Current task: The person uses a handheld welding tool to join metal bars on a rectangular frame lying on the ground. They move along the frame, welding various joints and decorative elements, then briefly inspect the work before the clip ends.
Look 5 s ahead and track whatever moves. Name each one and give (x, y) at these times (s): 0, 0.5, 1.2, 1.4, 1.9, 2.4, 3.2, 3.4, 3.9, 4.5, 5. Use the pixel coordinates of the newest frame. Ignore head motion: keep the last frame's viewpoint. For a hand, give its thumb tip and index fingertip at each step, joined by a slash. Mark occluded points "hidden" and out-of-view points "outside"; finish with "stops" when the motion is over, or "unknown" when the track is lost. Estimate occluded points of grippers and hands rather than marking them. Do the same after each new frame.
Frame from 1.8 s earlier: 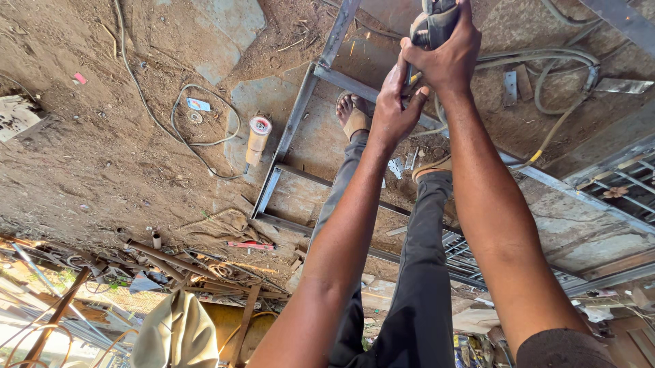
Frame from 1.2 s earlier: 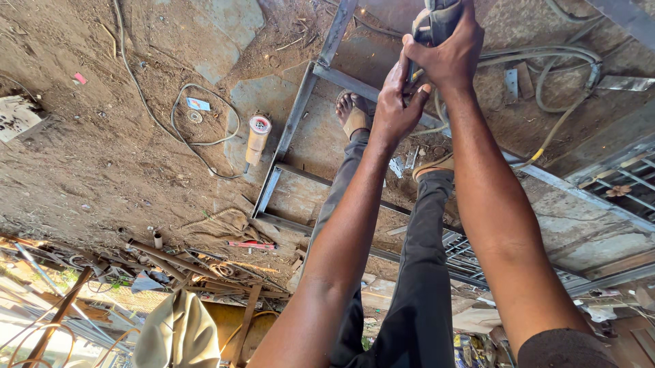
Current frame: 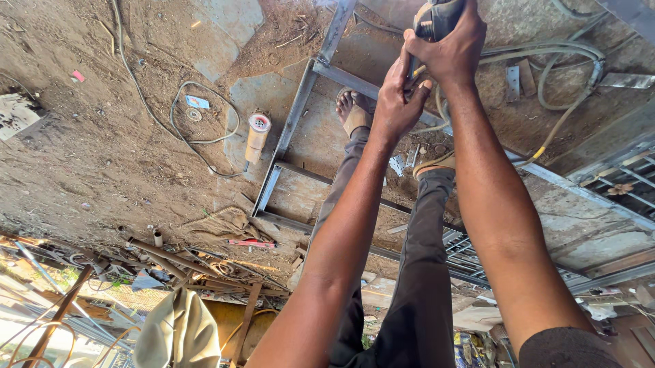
welding electrode holder with cable: (441, 19) (444, 16) (444, 19) (443, 21) (442, 19) (469, 29) (446, 17) stops
right hand: (410, 35)/(445, 2) (413, 32)/(444, 3) (409, 31)/(442, 7) (409, 34)/(443, 1) (409, 35)/(443, 2) (475, 6)/outside (414, 31)/outside (414, 31)/(445, 2) stops

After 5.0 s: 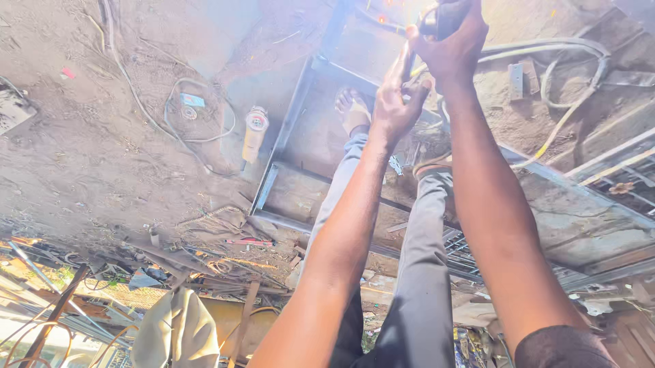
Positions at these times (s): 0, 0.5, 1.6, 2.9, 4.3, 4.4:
welding electrode holder with cable: (445, 18) (443, 22) (445, 18) (442, 23) (482, 144) (481, 148)
left hand: (427, 83)/(405, 41) (428, 86)/(406, 45) (426, 82)/(405, 42) (427, 80)/(406, 41) (429, 150)/(448, 125) (426, 154)/(454, 126)
right hand: (414, 31)/(445, 8) (411, 32)/(443, 9) (413, 29)/(442, 10) (415, 30)/(443, 5) (460, 134)/(489, 138) (459, 132)/(483, 139)

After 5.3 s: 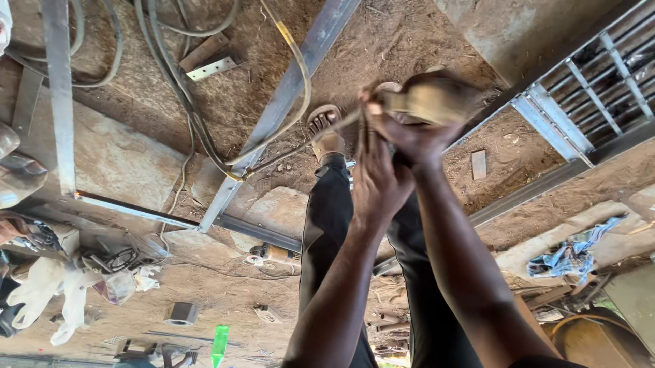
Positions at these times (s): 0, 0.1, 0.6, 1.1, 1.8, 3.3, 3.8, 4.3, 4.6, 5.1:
welding electrode holder with cable: (425, 100) (453, 112) (415, 86) (408, 81) (435, 81) (472, 80) (415, 76) (425, 68) (428, 62) (432, 61)
left hand: (400, 150)/(371, 103) (402, 157)/(385, 103) (402, 152)/(372, 107) (399, 150)/(375, 108) (405, 141)/(382, 101) (327, 141)/(304, 95) (342, 128)/(319, 88) (422, 143)/(398, 111) (426, 144)/(397, 110) (426, 148)/(402, 141)
right hand: (375, 116)/(436, 73) (386, 132)/(445, 90) (376, 98)/(414, 73) (378, 95)/(410, 73) (405, 86)/(434, 65) (517, 35)/(472, 42) (377, 89)/(416, 54) (404, 82)/(434, 62) (401, 77)/(436, 57) (398, 76)/(437, 58)

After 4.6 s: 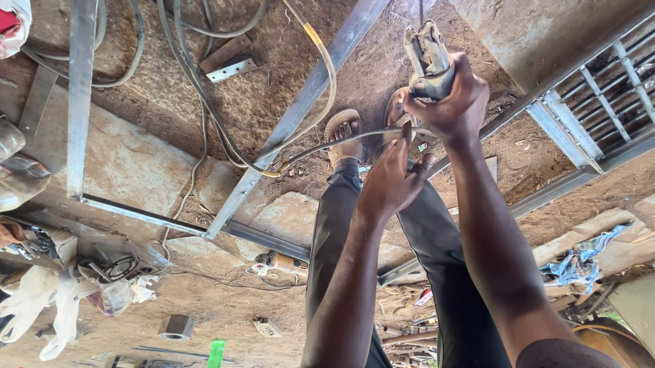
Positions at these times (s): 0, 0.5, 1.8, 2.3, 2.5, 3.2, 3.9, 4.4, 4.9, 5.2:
welding electrode holder with cable: (432, 74) (436, 72) (439, 68) (448, 70) stops
left hand: (432, 154)/(401, 121) (432, 158)/(408, 152) (438, 163)/(410, 116) (432, 134)/(409, 103) (428, 114)/(414, 88) (422, 101)/(424, 91) (421, 103)/(418, 99) (425, 111)/(422, 105) (425, 108)/(410, 111) (424, 110)/(408, 115)
right hand: (405, 89)/(440, 69) (403, 88)/(442, 70) (407, 91)/(440, 68) (420, 84)/(457, 58) (418, 87)/(454, 61) (417, 85)/(457, 58) (415, 83)/(448, 68) (419, 88)/(454, 58) (422, 84)/(448, 61) (422, 84)/(449, 61)

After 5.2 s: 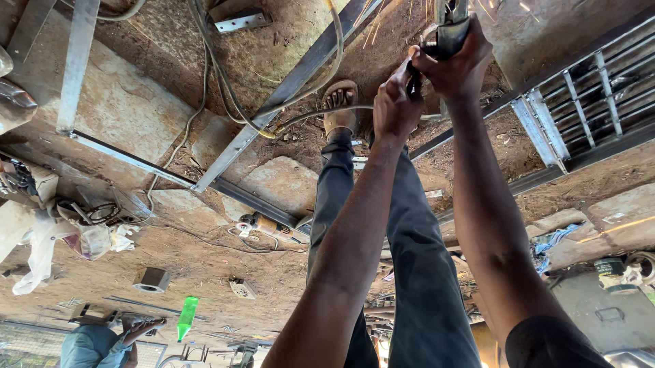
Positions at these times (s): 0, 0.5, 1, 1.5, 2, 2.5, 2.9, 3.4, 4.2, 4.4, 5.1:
left hand: (416, 78)/(400, 82) (418, 73)/(404, 67) (415, 81)/(410, 71) (413, 77)/(411, 72) (414, 83)/(411, 64) (418, 78)/(413, 58) (420, 75)/(412, 54) (418, 69)/(415, 53) (418, 67)/(420, 66) (418, 70)/(414, 58) (418, 63)/(417, 61)
right hand: (418, 49)/(448, 27) (415, 46)/(447, 24) (413, 50)/(442, 24) (416, 57)/(447, 31) (416, 56)/(459, 20) (418, 56)/(462, 22) (420, 57)/(467, 19) (419, 53)/(453, 22) (422, 46)/(446, 25) (420, 46)/(447, 23) (418, 41)/(451, 15)

